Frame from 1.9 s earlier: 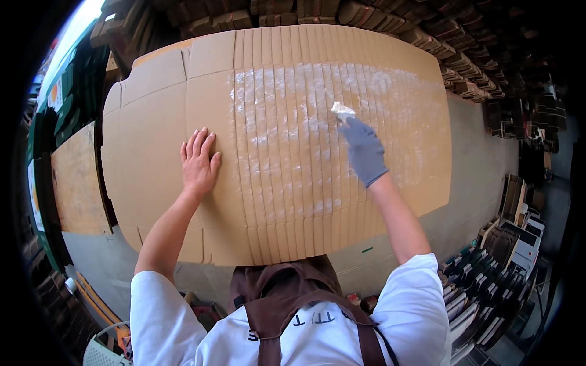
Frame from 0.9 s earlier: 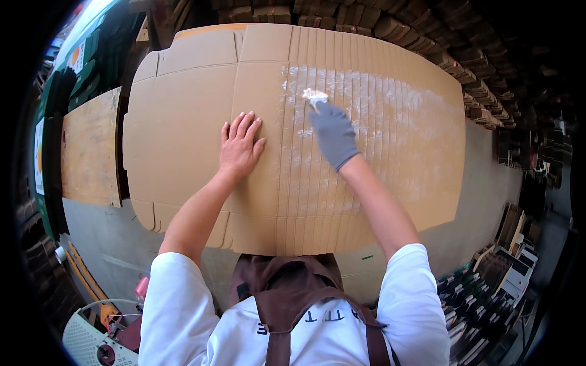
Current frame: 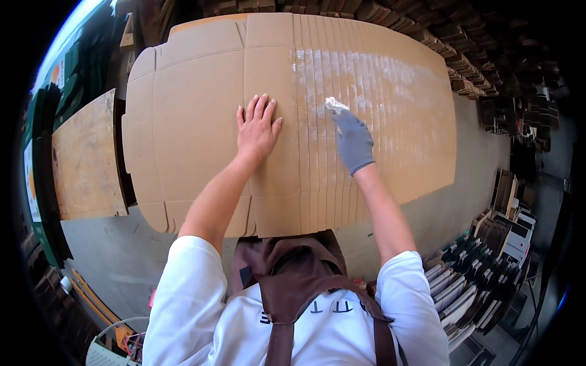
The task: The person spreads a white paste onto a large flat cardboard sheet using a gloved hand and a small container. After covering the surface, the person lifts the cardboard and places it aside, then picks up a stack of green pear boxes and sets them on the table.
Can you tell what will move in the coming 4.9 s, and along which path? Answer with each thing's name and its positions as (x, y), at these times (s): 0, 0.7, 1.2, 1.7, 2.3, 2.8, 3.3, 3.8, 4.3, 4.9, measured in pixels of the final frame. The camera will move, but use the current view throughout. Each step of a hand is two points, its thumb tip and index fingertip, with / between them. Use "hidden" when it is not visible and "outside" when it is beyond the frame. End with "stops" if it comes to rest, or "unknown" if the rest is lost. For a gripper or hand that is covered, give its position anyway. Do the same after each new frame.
small paste brush: (336, 107) (391, 108) (336, 145) (316, 159) (305, 137) (373, 149) (332, 92) (400, 70) (424, 79) (427, 225)
left hand: (279, 120)/(272, 101) (274, 119)/(268, 101) (273, 117)/(267, 99) (275, 116)/(268, 98) (277, 116)/(270, 98) (276, 117)/(269, 99) (268, 120)/(263, 101) (257, 126)/(253, 107) (254, 126)/(249, 107) (251, 114)/(247, 96)
right hand: (337, 132)/(330, 117) (393, 120)/(390, 107) (338, 172)/(334, 157) (326, 157)/(325, 154) (319, 134)/(320, 134) (377, 149)/(379, 148) (335, 113)/(331, 105) (404, 82)/(400, 72) (429, 86)/(425, 86) (425, 230)/(426, 228)

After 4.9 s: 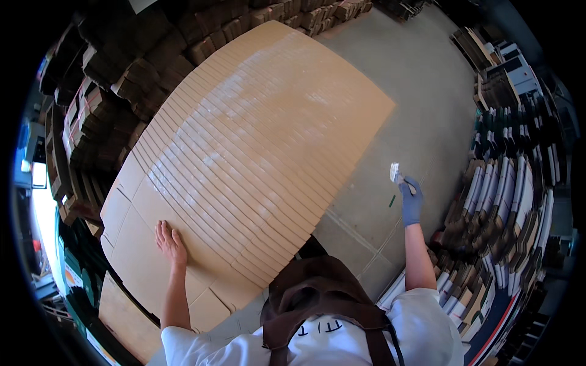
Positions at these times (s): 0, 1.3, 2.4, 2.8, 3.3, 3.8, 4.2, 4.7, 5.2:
small paste brush: (398, 177) (370, 204) (250, 221) (261, 217) hidden hidden hidden hidden hidden
left hand: (173, 230)/(163, 221) (336, 240)/(337, 239) (238, 238)/(233, 239) (326, 261)/(324, 263) (302, 328)/(300, 331) (264, 340)/(272, 338) (262, 350)/(264, 349) (249, 365)/(251, 365) outside
right hand: (402, 181)/(404, 176) (337, 246)/(337, 231) (350, 243)/(348, 238) (342, 252)/(342, 247) (384, 231)/(383, 227) (306, 259)/(307, 259) (194, 315)/(187, 310) (182, 361)/(178, 356) (142, 352)/(136, 348)

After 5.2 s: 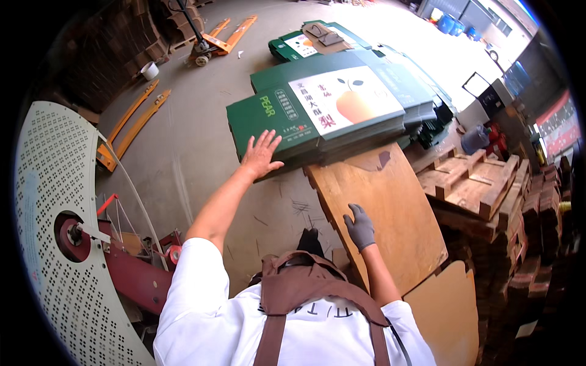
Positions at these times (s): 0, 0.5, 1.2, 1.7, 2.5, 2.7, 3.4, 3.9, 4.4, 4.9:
flat green pear box: (346, 99) (341, 101) (342, 103) (343, 100) (396, 222) (391, 218) (377, 205) (376, 182) stops
brown die-cut cardboard sheet: (440, 307) (440, 307) (440, 307) (440, 307) (440, 307) (440, 307) (440, 307) (435, 336) (432, 351) (437, 348)
left hand: (280, 165)/(277, 139) (276, 155)/(275, 137) (249, 113)/(244, 109) (247, 111)/(241, 112) (309, 225)/(304, 219) (299, 222)/(293, 218) (283, 214)/(280, 211) (345, 302)/(349, 297) (364, 308)/(366, 295) (367, 310)/(368, 297)
right hand: (345, 216)/(351, 205) (335, 146)/(335, 156) (338, 151)/(335, 158) (340, 135)/(334, 143) (383, 272)/(378, 273) (374, 268)/(368, 270) (363, 256)/(359, 268) (393, 344)/(393, 345) outside outside

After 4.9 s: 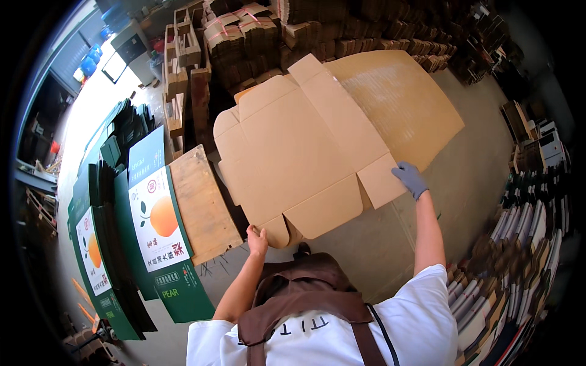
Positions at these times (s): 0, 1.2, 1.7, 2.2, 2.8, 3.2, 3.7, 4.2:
brown die-cut cardboard sheet: (298, 151) (211, 204) (205, 212) (193, 220) stops
left hand: (265, 228)/(253, 225) (165, 256)/(162, 250) (164, 264)/(162, 258) (173, 261)/(166, 255) (253, 291)/(251, 290) (296, 314)/(295, 311) (280, 328)/(278, 327) (279, 278)/(278, 272)
right hand: (395, 170)/(399, 173) (318, 232)/(323, 235) (293, 249)/(298, 251) (262, 276)/(267, 278) (307, 281)/(307, 283) (340, 307)/(339, 309) (291, 316)/(288, 317) (306, 295)/(305, 297)

